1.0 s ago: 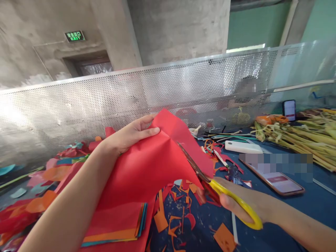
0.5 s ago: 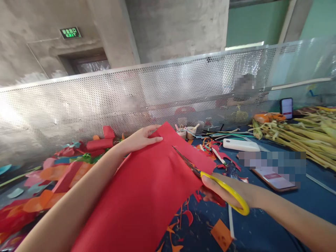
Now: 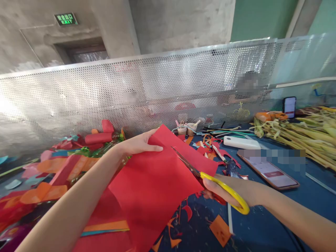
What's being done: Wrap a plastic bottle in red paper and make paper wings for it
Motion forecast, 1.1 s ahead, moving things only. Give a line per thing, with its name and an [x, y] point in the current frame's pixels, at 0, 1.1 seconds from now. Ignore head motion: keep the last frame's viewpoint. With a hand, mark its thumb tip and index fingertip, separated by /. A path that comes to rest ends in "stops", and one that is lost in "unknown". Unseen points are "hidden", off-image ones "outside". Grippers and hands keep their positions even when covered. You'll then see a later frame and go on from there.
left hand: [164, 148]/[169, 132] [169, 155]/[171, 147]
right hand: [201, 178]/[215, 195] [200, 191]/[208, 206]

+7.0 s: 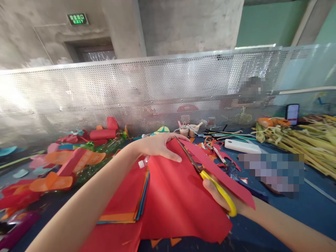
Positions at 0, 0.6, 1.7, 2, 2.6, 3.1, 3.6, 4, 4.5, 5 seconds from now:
large red paper sheet: [178, 196] [174, 193] [157, 197] [162, 192] [160, 218] [166, 204] [167, 199] [168, 196] stops
yellow-handled scissors: [205, 176] [204, 159] [201, 168] stops
red paper strip: hidden [200, 154] [186, 145] [197, 143] [209, 165] stops
left hand: [182, 162]/[190, 141] [177, 154]/[182, 139] [169, 147]/[177, 134] [165, 142]/[173, 132] [191, 160]/[194, 155] outside/[166, 233] [144, 242]/[150, 235] [138, 226]/[138, 215] [137, 226]/[138, 212] [139, 222]/[137, 215]
right hand: [198, 179]/[189, 174] [195, 156]/[200, 173] [186, 145]/[184, 144] [194, 139]/[193, 138] [197, 230]/[190, 219] [201, 239]/[193, 223] [199, 217]/[200, 218] [200, 200]/[202, 191] [203, 201]/[202, 197] [202, 196]/[205, 197]

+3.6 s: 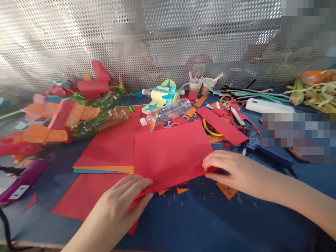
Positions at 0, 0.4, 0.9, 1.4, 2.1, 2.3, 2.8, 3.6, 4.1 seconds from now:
left hand: [147, 194]/[153, 188] [141, 179]/[140, 169] [139, 179]/[140, 167] [141, 176]/[139, 169] [140, 175]/[138, 173] [140, 174]/[141, 176] [143, 177]/[141, 176] [142, 178]/[138, 180] [142, 188]/[139, 164]
right hand: [206, 175]/[206, 175] [207, 160]/[211, 151] [210, 161]/[209, 157] [210, 156]/[213, 158] [214, 161]/[216, 161] [215, 162]/[215, 159] [214, 162]/[217, 162] [213, 163]/[216, 164] [210, 157]/[210, 154]

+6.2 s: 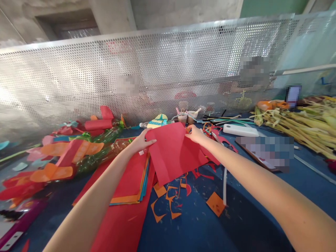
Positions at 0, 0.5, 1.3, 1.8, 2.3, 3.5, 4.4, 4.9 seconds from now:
large red paper sheet: [175, 152] [175, 151] [172, 156] [183, 192] [179, 193] [178, 186] stops
left hand: [156, 138]/[154, 130] [156, 141]/[153, 131] [142, 142]/[146, 134] [137, 216]/[146, 203] [137, 230]/[150, 220] [142, 211]/[141, 218] [146, 209]/[141, 218] [142, 211]/[144, 207]

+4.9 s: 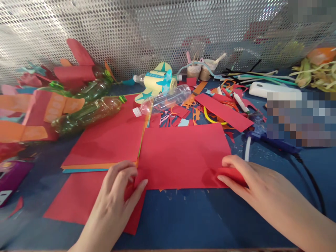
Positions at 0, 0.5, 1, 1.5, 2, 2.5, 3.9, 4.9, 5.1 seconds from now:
large red paper sheet: [184, 157] [186, 153] [182, 154] [183, 155] [190, 156] [189, 157] [186, 140] [186, 117] [172, 121]
left hand: [138, 182]/[141, 178] [149, 205]/[167, 185] [151, 217]/[169, 188] [150, 217]/[165, 189] [142, 216]/[156, 191] [131, 205]/[140, 195] [162, 103]/[162, 102] [173, 120]/[175, 115] [164, 122]/[164, 116]
right hand: [226, 174]/[223, 168] [197, 211]/[177, 193] [203, 213]/[191, 189] [250, 200]/[234, 187] [261, 207]/[240, 189] [261, 207]/[240, 190] [216, 114]/[199, 125] [232, 103]/[224, 106] [231, 106]/[230, 105]

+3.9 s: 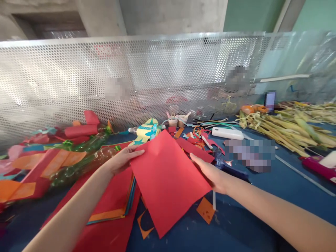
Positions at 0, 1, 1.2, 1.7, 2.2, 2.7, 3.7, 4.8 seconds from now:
large red paper sheet: [168, 178] [168, 160] [158, 164] [151, 162] [151, 164] [152, 163] [138, 148] [137, 148]
yellow-handled scissors: [192, 156] [192, 156] [192, 156] [192, 156] [192, 156] [191, 154] [202, 161] [204, 173]
red paper strip: [195, 150] [195, 150] [195, 150] [187, 142] [190, 136] stops
left hand: [149, 152]/[151, 151] [158, 163]/[161, 158] [151, 165]/[152, 160] [143, 167]/[142, 164] [143, 167]/[142, 164] [144, 169]/[143, 165] [131, 161]/[131, 154] [134, 158]/[131, 151]
right hand: [187, 156]/[177, 165] [195, 147]/[193, 149] [197, 148]/[198, 147] [190, 149]/[187, 142] [193, 137]/[192, 133] [188, 147]/[188, 144] [198, 152]/[191, 173] [193, 177]/[203, 187]

